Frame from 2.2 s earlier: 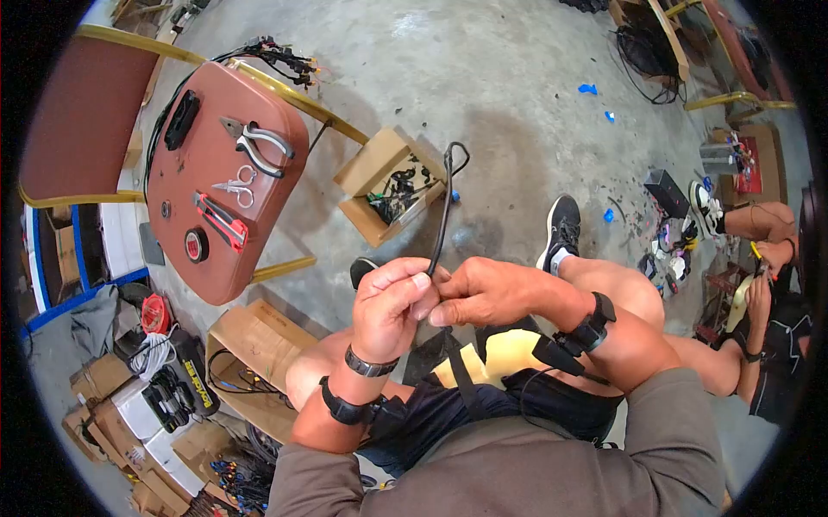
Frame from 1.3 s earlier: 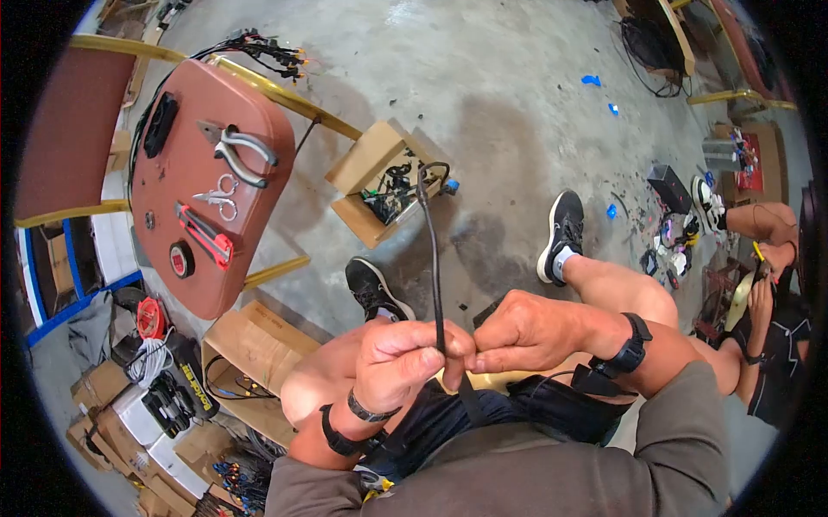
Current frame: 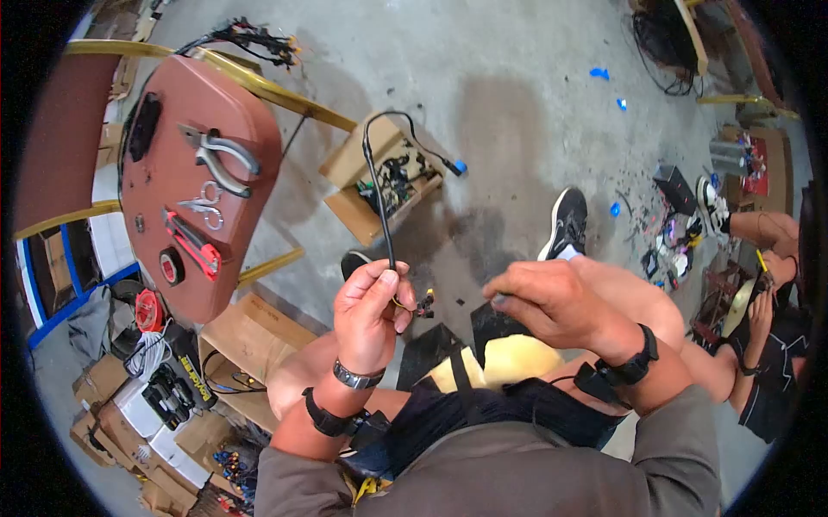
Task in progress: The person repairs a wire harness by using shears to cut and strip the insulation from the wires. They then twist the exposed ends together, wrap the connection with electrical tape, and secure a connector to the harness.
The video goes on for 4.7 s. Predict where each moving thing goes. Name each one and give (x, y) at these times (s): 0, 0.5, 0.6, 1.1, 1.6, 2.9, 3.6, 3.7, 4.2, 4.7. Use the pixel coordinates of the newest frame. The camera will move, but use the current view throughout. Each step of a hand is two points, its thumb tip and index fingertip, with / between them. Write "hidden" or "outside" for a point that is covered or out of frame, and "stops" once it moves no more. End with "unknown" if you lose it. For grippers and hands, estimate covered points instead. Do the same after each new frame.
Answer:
black wire harness with blue and yellow connectors: (379, 200) (323, 225) (325, 226) (364, 200) (367, 210) (326, 221) (352, 227) (351, 223) (345, 216) (365, 229)
left hand: (385, 271)/(401, 267) (319, 291)/(337, 275) (312, 293)/(335, 273) (381, 289)/(396, 289) (411, 299)/(421, 288) (386, 297)/(398, 306) (397, 313)/(388, 321) (405, 311)/(397, 318) (409, 298)/(426, 302) (428, 321)/(414, 336)
right hand: (502, 310)/(497, 298) (403, 339)/(392, 295) (405, 363)/(407, 332) (442, 328)/(455, 302) (458, 326)/(478, 304) (419, 334)/(423, 303) (436, 331)/(440, 342) (441, 327)/(445, 326) (433, 332)/(449, 303) (464, 334)/(469, 302)

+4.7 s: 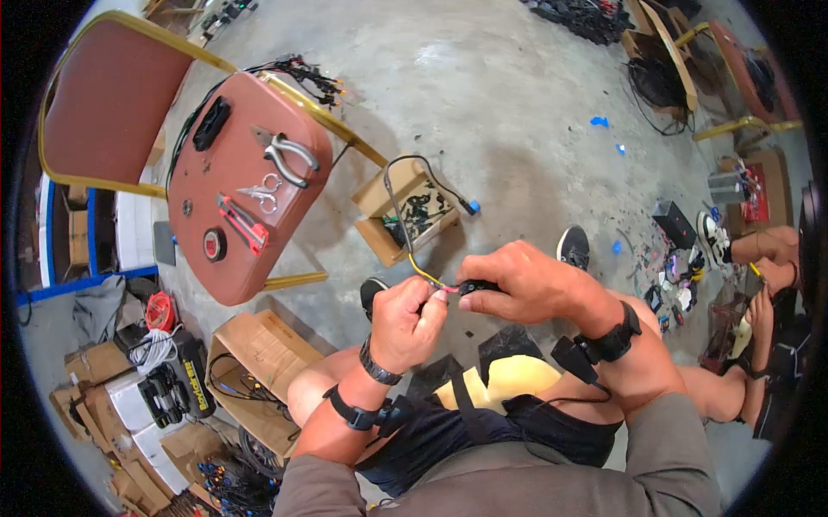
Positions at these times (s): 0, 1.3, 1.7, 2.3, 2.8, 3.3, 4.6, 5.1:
black wire harness with blue and yellow connectors: (397, 213) (475, 153) (413, 170) (392, 200) (402, 193) (445, 190) (415, 194) (453, 215)
left hand: (440, 294)/(427, 307) (395, 301)/(395, 310) (390, 240)/(387, 226) (409, 250)/(418, 248) (402, 245)/(406, 241) (435, 264)/(438, 254) (409, 263)/(413, 249) (409, 282)/(419, 273)
right hand: (469, 301)/(474, 278) (533, 218)/(534, 216) (490, 238)/(491, 220) (452, 269)/(455, 243) (439, 294)/(432, 273) (446, 271)/(450, 270) (438, 278)/(447, 278) (454, 306)/(462, 303)

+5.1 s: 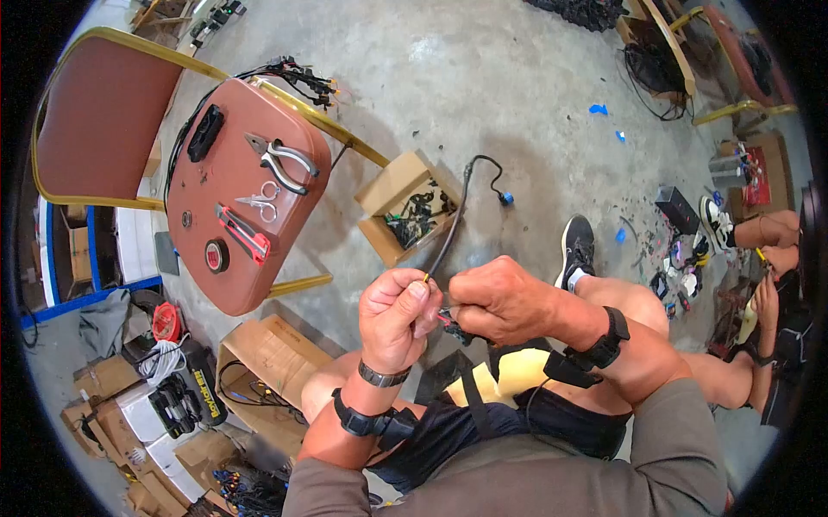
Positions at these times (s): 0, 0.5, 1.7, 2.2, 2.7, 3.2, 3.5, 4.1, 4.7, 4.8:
black wire harness with blue and yellow connectors: (458, 217) (418, 207) (388, 196) (397, 201) (434, 199) (439, 197) (457, 180) (477, 174) stops
left hand: (416, 288)/(426, 278) (375, 267)/(389, 265) (392, 264)/(388, 231) (418, 275)/(423, 260) (445, 287)/(441, 275) (443, 291)/(443, 270) (450, 299)/(441, 257) (460, 307)/(452, 248) (429, 294)/(425, 237) (430, 294)/(426, 235)
right hand: (462, 309)/(471, 305) (456, 261)/(475, 253) (433, 286)/(428, 274) (433, 289)/(421, 293) (447, 253)/(443, 261) (448, 245)/(448, 254) (455, 225)/(457, 236) (456, 225)/(462, 229) (453, 226)/(449, 229) (451, 228)/(445, 229)

